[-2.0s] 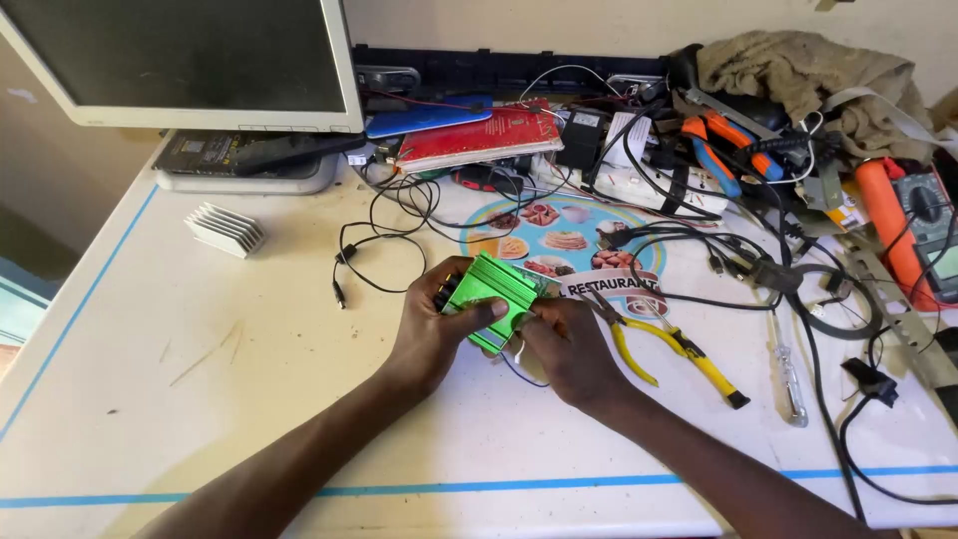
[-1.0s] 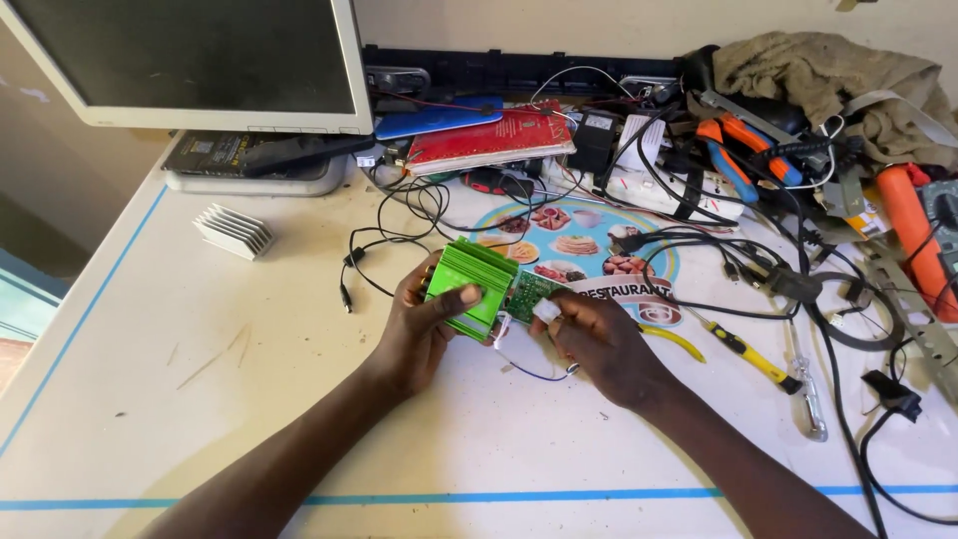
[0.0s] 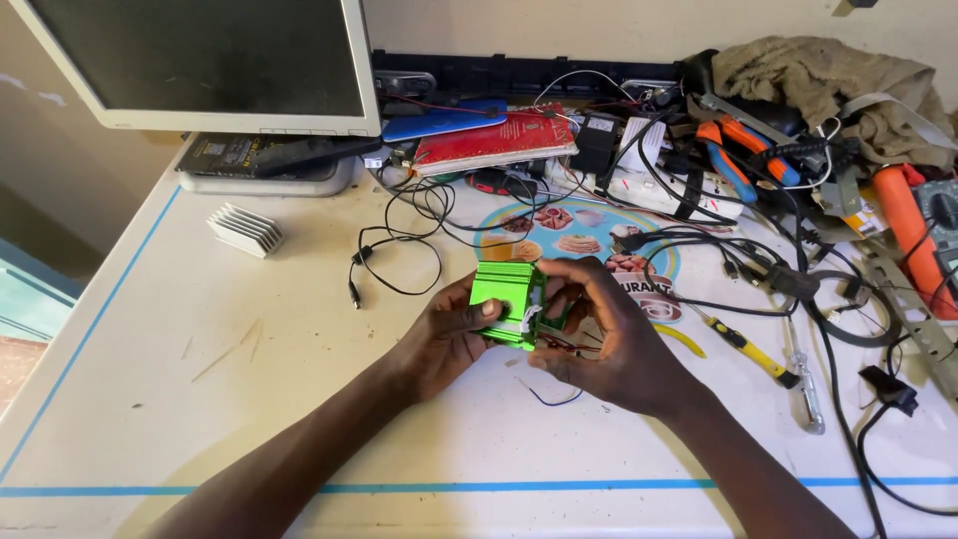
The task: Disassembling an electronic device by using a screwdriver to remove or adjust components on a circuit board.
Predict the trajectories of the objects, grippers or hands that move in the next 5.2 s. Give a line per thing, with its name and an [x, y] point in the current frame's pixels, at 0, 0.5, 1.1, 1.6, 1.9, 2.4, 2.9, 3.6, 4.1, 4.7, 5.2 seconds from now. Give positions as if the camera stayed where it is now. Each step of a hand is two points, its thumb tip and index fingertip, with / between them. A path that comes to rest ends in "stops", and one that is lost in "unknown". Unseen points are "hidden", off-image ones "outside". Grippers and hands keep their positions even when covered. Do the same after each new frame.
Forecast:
green finned metal amplifier box: [506, 304] [528, 304] [562, 341] [555, 336] [517, 304] [484, 296] stops
yellow and black screwdriver: [738, 341] [738, 341] [738, 341] [738, 341] [639, 312] [591, 303] [585, 312] [600, 314] [588, 315] [583, 324] [582, 325]
left hand: [507, 300]/[520, 276] [549, 353]/[521, 257] [569, 395]/[581, 295] [550, 380]/[578, 293] [521, 343]/[534, 260] [507, 325]/[500, 265] [511, 326]/[496, 262] [511, 326]/[501, 266] [511, 329]/[499, 267] stops
right hand: [534, 366]/[545, 269] [530, 359]/[552, 270] [715, 336]/[708, 298] [727, 360]/[724, 314] [638, 326]/[658, 288] [605, 303]/[633, 304] [592, 307]/[622, 307] [582, 320]/[619, 335] [591, 307]/[617, 295] [598, 307]/[623, 277] [599, 307]/[632, 282]

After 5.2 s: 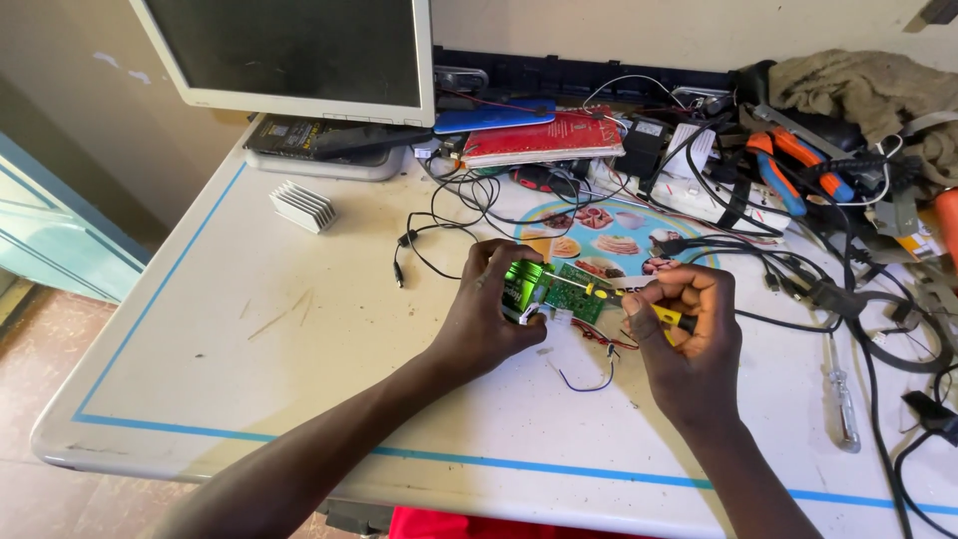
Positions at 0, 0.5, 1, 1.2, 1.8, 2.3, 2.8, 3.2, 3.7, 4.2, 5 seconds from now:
green finned metal amplifier box: [522, 287] [523, 289] [527, 291] [522, 282] [543, 310] [551, 300] [542, 295] [493, 291] [493, 283] stops
yellow and black screwdriver: [629, 302] [626, 304] [626, 308] [631, 303] [607, 307] [612, 281] [619, 292] [598, 304] [597, 315] [591, 328] [593, 326]
left hand: [543, 322]/[538, 257] [541, 322]/[538, 256] [542, 324]/[543, 260] [539, 316]/[531, 250] [539, 341]/[575, 249] [560, 367]/[549, 221] [568, 339]/[529, 234] [472, 316]/[520, 254] [477, 315]/[517, 248] [479, 315]/[520, 248] [485, 316]/[519, 244]
right hand: [636, 301]/[671, 280] [631, 303]/[655, 283] [641, 298]/[656, 294] [646, 291]/[654, 282] [589, 295]/[572, 293] [578, 306]/[582, 281] [567, 303]/[592, 308] [603, 319]/[604, 295] [602, 320]/[597, 308] [596, 334]/[586, 320] [595, 333]/[587, 320]

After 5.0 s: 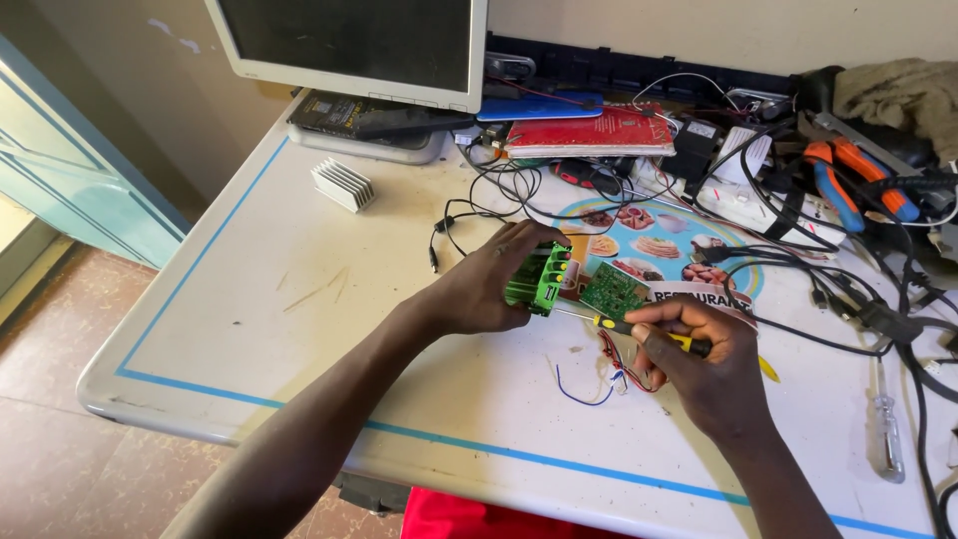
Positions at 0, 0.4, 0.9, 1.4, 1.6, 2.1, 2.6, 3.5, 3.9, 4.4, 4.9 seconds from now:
green finned metal amplifier box: [537, 277] [540, 281] [515, 284] [489, 299] [489, 298] [490, 301] [489, 300] [495, 321] [499, 297] [489, 299] [488, 300]
yellow and black screwdriver: [635, 329] [641, 322] [605, 328] [583, 337] [581, 346] [575, 346] [585, 335] [592, 348] [606, 341] [583, 341] [580, 339]
left hand: [523, 309]/[564, 239] [541, 320]/[566, 243] [522, 327]/[541, 245] [491, 337]/[518, 271] [490, 337]/[519, 270] [497, 338]/[519, 263] [497, 340]/[517, 264] [535, 341]/[523, 322] [522, 361]/[518, 341] [502, 344]/[505, 267] [499, 339]/[503, 270]
right hand: [636, 336]/[628, 322] [642, 333]/[650, 317] [631, 327]/[630, 313] [582, 345]/[579, 331] [580, 359]/[579, 340] [574, 353]/[572, 340] [575, 353]/[585, 328] [580, 356]/[587, 340] [598, 349]/[607, 333] [583, 352]/[572, 334] [584, 352]/[570, 335]

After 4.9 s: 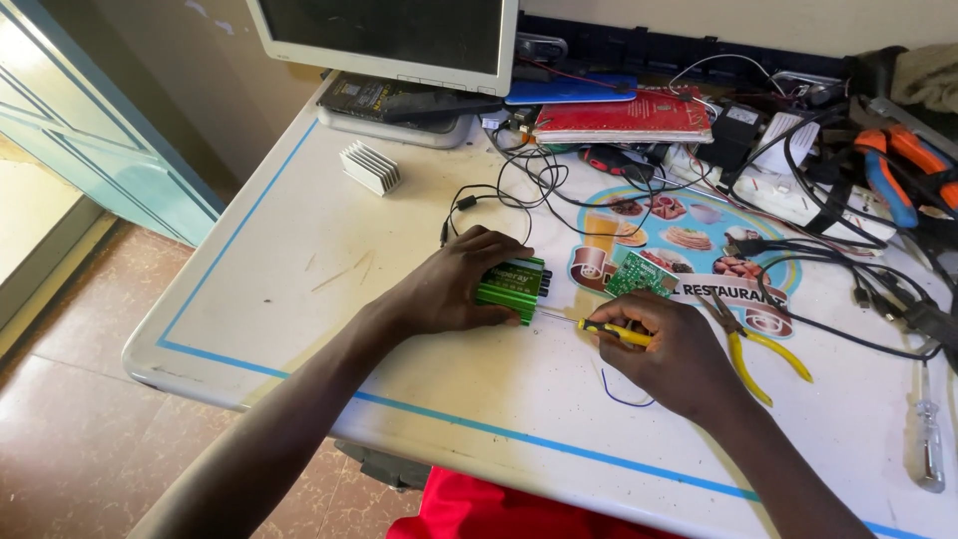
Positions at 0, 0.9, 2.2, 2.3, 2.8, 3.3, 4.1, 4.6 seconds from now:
yellow and black screwdriver: [605, 329] [597, 328] [578, 314] [576, 314] [574, 318] [577, 317] [591, 304] [601, 295]
left hand: [522, 327]/[528, 257] [525, 333]/[533, 261] [523, 332]/[534, 259] [524, 330]/[532, 258] [525, 330]/[533, 260] [526, 333]/[535, 260] [539, 344]/[540, 258] [535, 341]/[544, 261]
right hand: [607, 342]/[595, 325] [595, 331]/[597, 327] [545, 323]/[549, 321] [542, 328]/[549, 323] [545, 327]/[550, 323] [542, 329]/[550, 323] [600, 305]/[607, 295] [597, 303]/[581, 293]

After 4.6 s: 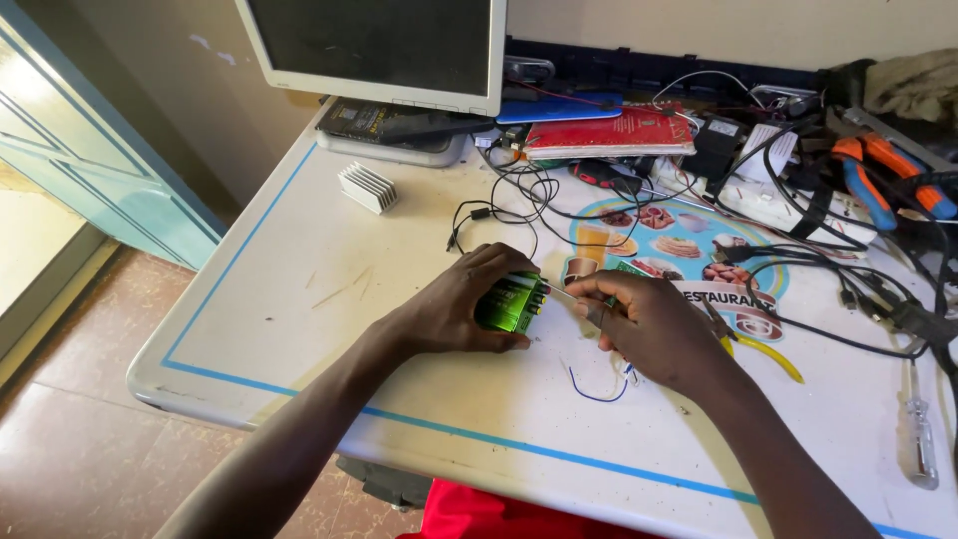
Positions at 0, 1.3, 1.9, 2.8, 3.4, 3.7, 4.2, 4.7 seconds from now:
yellow and black screwdriver: [593, 304] [592, 302] [601, 313] [608, 318] [580, 290] [576, 289] [582, 294] [598, 303]
left hand: [530, 350]/[537, 273] [527, 365]/[533, 282] [524, 365]/[532, 281] [525, 369]/[538, 284] [530, 371]/[538, 285] [533, 375]/[544, 287] [534, 373]/[542, 288] [531, 353]/[532, 267]
right hand: [590, 312]/[574, 303] [585, 315]/[580, 282] [592, 320]/[585, 302] [590, 330]/[601, 331] [565, 300]/[566, 302] [554, 307]/[563, 308] [563, 309]/[572, 314] [568, 330]/[578, 305]

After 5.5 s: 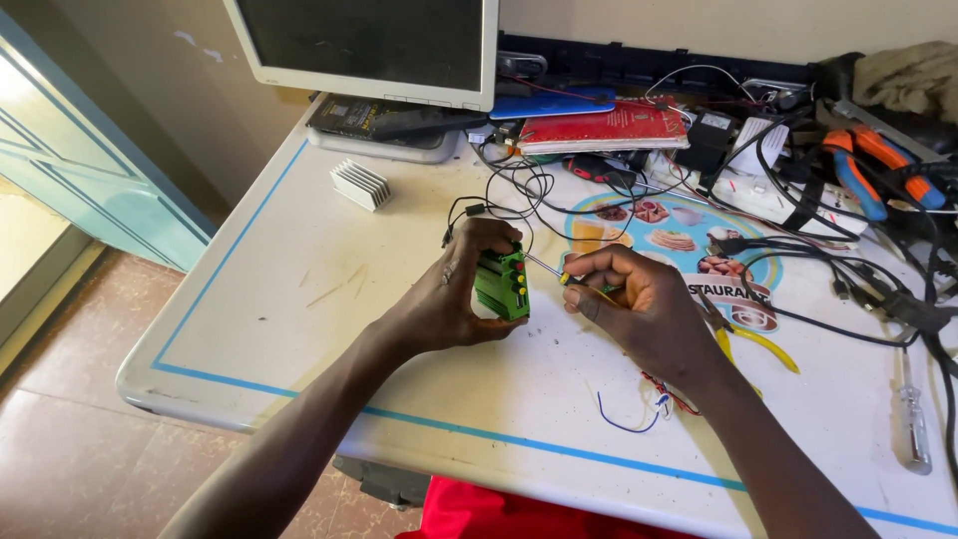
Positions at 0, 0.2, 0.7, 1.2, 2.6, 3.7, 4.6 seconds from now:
green finned metal amplifier box: [501, 283] [501, 281] [503, 285] [511, 293] [523, 300] [535, 305] [508, 291]
yellow and black screwdriver: [587, 289] [588, 288] [586, 288] [604, 294] [610, 294] [586, 273] [595, 307]
left hand: [526, 322]/[508, 249] [523, 319]/[505, 247] [508, 310]/[516, 255] [494, 308]/[531, 265] [507, 317]/[543, 271] [518, 317]/[558, 277] [526, 330]/[532, 253]
right hand: [572, 294]/[568, 267] [576, 294]/[571, 269] [580, 294]/[572, 279] [593, 298]/[593, 284] [597, 306]/[605, 286] [560, 285]/[565, 297] [571, 329]/[584, 337]

